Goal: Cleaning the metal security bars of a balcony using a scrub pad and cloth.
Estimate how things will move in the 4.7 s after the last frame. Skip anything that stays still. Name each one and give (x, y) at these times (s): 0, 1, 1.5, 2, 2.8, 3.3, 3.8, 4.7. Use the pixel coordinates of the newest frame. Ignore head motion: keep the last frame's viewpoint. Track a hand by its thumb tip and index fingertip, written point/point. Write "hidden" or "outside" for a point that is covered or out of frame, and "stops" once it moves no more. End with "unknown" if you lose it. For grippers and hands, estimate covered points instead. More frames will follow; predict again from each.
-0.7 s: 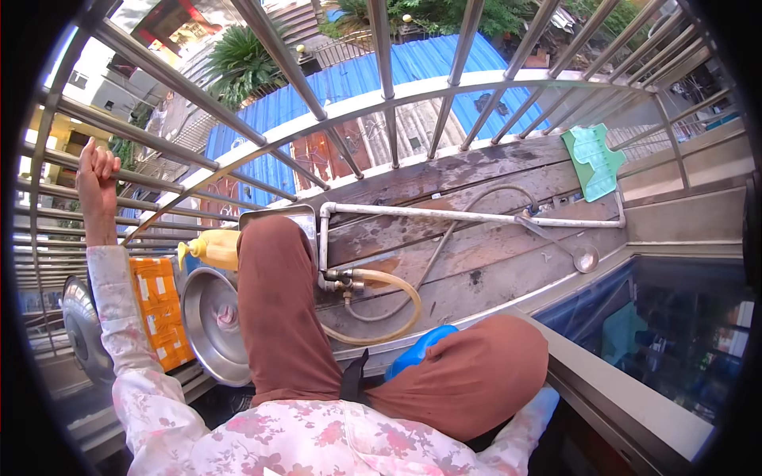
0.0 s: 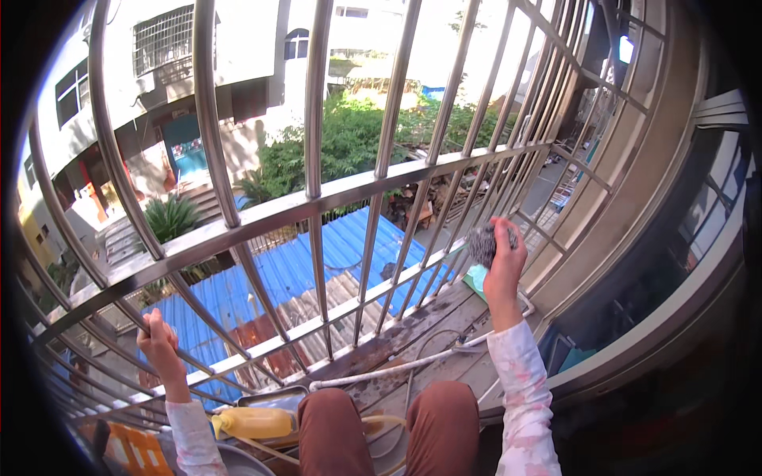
steel wool scrub pad: (482, 245) (423, 69) (420, 107) (399, 129) (405, 171) (379, 186) (408, 162) (630, 117)
left hand: (152, 310)/(156, 333) (129, 308)/(142, 329) (157, 338)/(151, 339) (169, 372)/(171, 381) unknown
right hand: (501, 223)/(494, 223) (457, 54)/(437, 65) (451, 84)/(427, 98) (415, 104)/(403, 108) (425, 146)/(413, 150) (391, 160)/(379, 168) (423, 135)/(407, 148) (630, 102)/(640, 110)

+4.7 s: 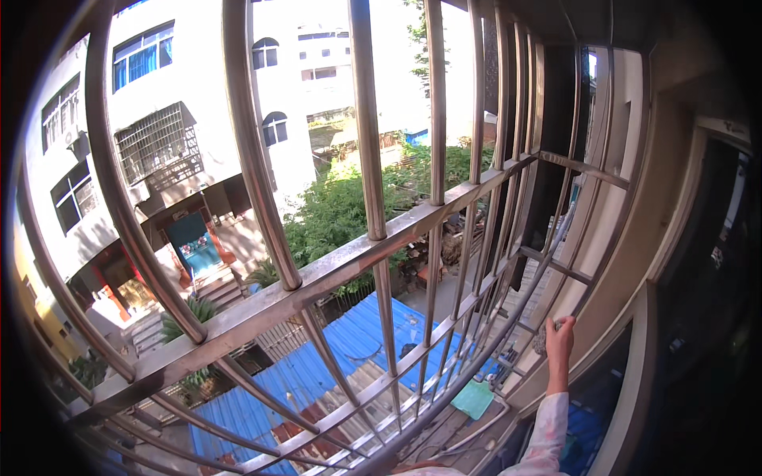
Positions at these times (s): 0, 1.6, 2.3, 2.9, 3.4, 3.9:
steel wool scrub pad: (544, 339) (450, 196) (441, 205) (418, 7) outside (435, 189)
right hand: (549, 320)/(562, 320) (439, 160)/(456, 162) (449, 180)/(443, 176) outside outside (419, 149)/(433, 164)

